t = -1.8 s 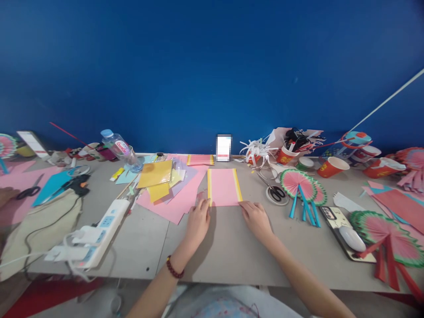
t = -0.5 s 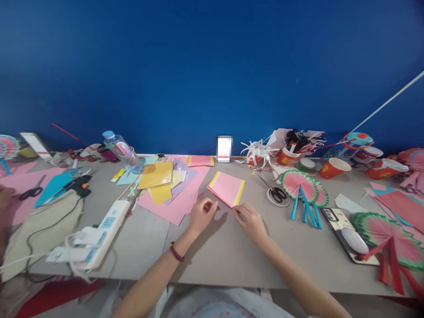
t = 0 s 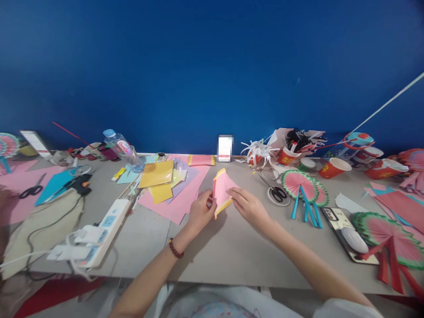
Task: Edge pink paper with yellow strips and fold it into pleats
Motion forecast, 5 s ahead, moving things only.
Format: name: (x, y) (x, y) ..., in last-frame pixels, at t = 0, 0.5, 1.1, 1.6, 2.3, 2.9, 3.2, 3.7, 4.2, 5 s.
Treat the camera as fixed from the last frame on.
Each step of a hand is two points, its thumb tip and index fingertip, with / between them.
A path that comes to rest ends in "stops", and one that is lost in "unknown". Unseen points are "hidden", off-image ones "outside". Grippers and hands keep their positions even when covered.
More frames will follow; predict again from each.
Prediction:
pink paper sheet with yellow edges: (223, 191) (224, 185) (224, 170) (224, 188) stops
left hand: (215, 200)/(215, 200) (214, 195)/(216, 191) (214, 192)/(222, 188) (218, 207)/(227, 205) (215, 201)/(217, 204) (214, 203)/(216, 205) (214, 204)/(214, 204) (211, 203)/(213, 204) (210, 204)/(212, 205) (208, 204)/(209, 209)
right hand: (236, 200)/(225, 193) (235, 174)/(230, 176) (245, 189)/(239, 186) (240, 208)/(233, 206) (239, 202)/(236, 204) (239, 202)/(235, 203) (239, 203)/(236, 203) (241, 203)/(237, 204) stops

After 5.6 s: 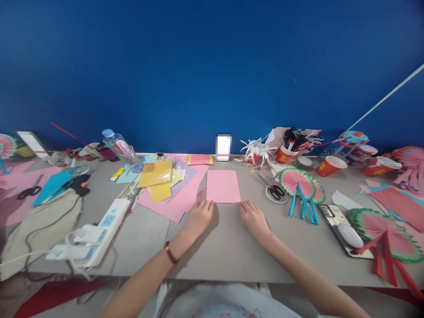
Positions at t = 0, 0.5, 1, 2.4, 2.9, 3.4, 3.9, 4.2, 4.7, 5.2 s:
pink paper sheet with yellow edges: (223, 186) (223, 186) (223, 186) (223, 187) (223, 187) (223, 188) (233, 168) (230, 171) (227, 173) (228, 174)
left hand: (210, 210)/(214, 206) (211, 214)/(215, 204) (217, 217)/(218, 202) (211, 214)/(215, 207) (209, 201)/(211, 201) (216, 205)/(220, 196) (231, 179)/(237, 177) (230, 173)/(235, 167) (228, 171)/(234, 169) (227, 172)/(232, 172)
right hand: (243, 209)/(237, 206) (241, 210)/(235, 205) (231, 214)/(229, 202) (240, 213)/(234, 204) (239, 201)/(236, 202) (238, 203)/(235, 203) (240, 176)/(241, 173) (236, 170)/(235, 171) (233, 171)/(232, 173) (233, 171)/(232, 173)

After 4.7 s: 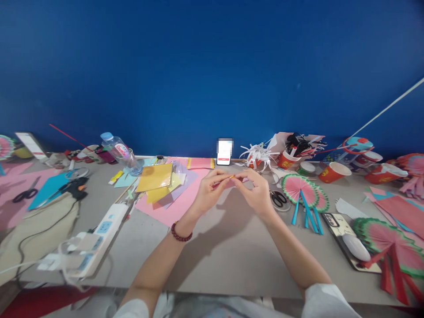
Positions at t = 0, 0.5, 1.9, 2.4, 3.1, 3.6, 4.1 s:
left hand: (230, 179)/(236, 176) (229, 180)/(234, 180) (231, 183)/(234, 185) (230, 184)/(234, 186) (230, 184)/(229, 191) (229, 185)/(231, 192) (227, 185)/(226, 195)

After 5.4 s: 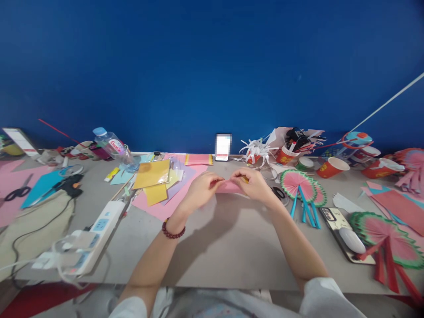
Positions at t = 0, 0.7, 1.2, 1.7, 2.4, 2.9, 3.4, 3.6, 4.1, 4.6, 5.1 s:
left hand: (224, 181)/(226, 186) (225, 182)/(227, 188) (224, 180)/(224, 185) (227, 183)/(228, 186) (223, 179)/(222, 183) (225, 179)/(224, 180) (223, 178)/(221, 180) (223, 179)/(220, 181) (225, 179)/(223, 177) (224, 178)/(223, 179) (226, 181)/(227, 179)

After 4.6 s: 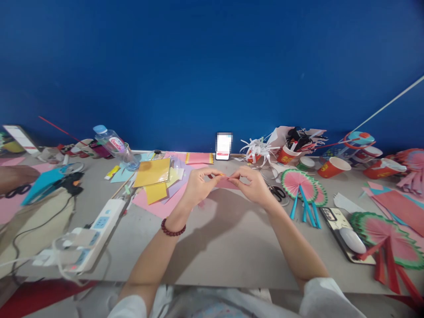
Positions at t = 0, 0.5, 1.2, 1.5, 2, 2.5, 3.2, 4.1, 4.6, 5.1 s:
pink paper sheet with yellow edges: (226, 183) (225, 180) (225, 179) (227, 177) (227, 180) (221, 172) (218, 175) (237, 169) (223, 168) (227, 172)
left hand: (225, 176)/(224, 178) (227, 180)/(227, 178) (229, 183)/(229, 178) (230, 187)/(230, 180) (225, 180)/(228, 182) (208, 170)/(209, 170) (200, 170)/(203, 167) (227, 178)/(231, 176) (223, 175)/(224, 175) (218, 180)/(227, 179)
right hand: (229, 178)/(230, 183) (228, 179)/(229, 183) (229, 179)/(228, 183) (229, 179)/(228, 181) (228, 180)/(226, 180) (236, 173)/(234, 172) (237, 171)/(236, 172) (232, 177)/(232, 181) (228, 179)/(224, 178) (249, 169)/(236, 164)

